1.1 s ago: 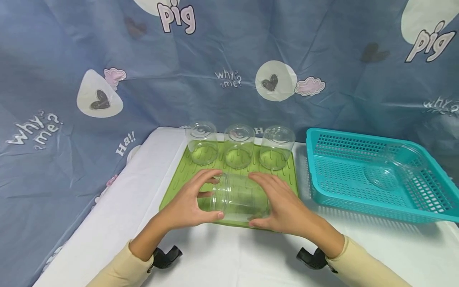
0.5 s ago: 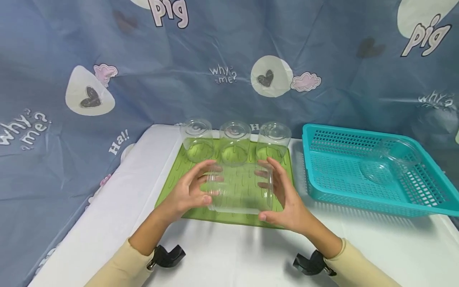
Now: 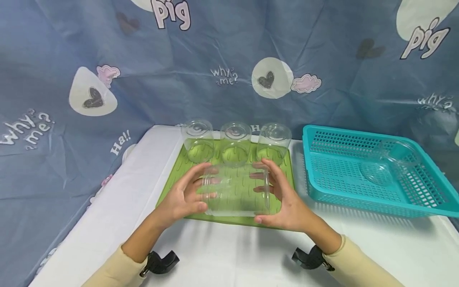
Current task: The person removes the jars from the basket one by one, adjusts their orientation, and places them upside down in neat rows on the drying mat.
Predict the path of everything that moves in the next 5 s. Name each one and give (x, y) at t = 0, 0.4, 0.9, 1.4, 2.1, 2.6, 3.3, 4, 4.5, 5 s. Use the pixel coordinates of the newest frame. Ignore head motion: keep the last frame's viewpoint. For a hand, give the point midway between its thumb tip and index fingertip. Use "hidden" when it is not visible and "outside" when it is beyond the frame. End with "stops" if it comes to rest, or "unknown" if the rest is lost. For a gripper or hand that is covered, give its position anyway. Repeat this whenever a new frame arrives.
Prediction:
clear plastic jar: (236, 190) (232, 194) (242, 196) (273, 182) (276, 175) (279, 175) (276, 186) (276, 179) stops
left hand: (207, 182) (203, 187) (200, 193) (178, 191) (178, 201) stops
right hand: (252, 188) (248, 192) (259, 193) (287, 181) (275, 171) (276, 167) (273, 177) (271, 171) (270, 171) (266, 171)

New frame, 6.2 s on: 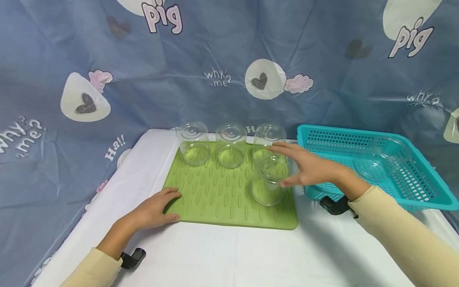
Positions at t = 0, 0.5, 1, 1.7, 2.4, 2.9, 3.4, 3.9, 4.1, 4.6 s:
clear plastic jar: (381, 160) (381, 160) (381, 160) (381, 160) (381, 159) (381, 159) (385, 157) (388, 144) (385, 132) (364, 115)
right hand: (270, 165) (321, 146) (350, 137) (379, 142) (389, 149) (389, 149) (397, 143) (396, 129) (389, 118) (366, 102)

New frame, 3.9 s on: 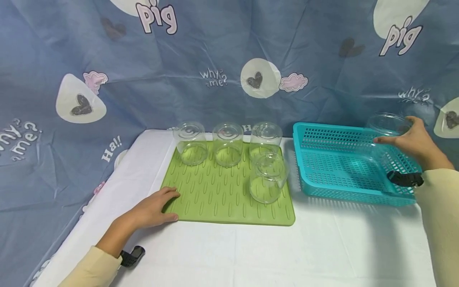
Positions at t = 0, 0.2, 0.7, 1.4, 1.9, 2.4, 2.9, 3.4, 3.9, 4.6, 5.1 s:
clear plastic jar: (380, 140) (377, 128) (356, 112) (301, 123) (240, 169) (226, 183) (232, 177) (235, 172) (235, 167) (220, 165) (206, 167)
left hand: (175, 206) (176, 206) (175, 207) (175, 206) (175, 205) (175, 206) (175, 205) (173, 202) (177, 173) (198, 166) (178, 167)
right hand: (388, 125) (381, 115) (359, 99) (299, 116) (239, 170) (220, 185) (220, 182) (222, 180) (218, 172) (214, 170) (219, 163)

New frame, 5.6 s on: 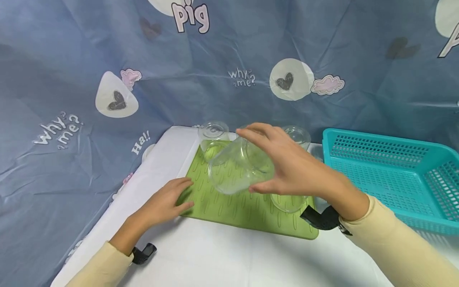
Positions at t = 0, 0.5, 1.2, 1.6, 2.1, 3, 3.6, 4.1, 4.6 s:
clear plastic jar: (241, 166) (241, 177) (237, 176) (234, 170) (237, 175) (242, 181) stops
left hand: (189, 192) (190, 200) stops
right hand: (237, 162) (231, 174) (223, 172) (222, 170) (224, 173) (231, 175) stops

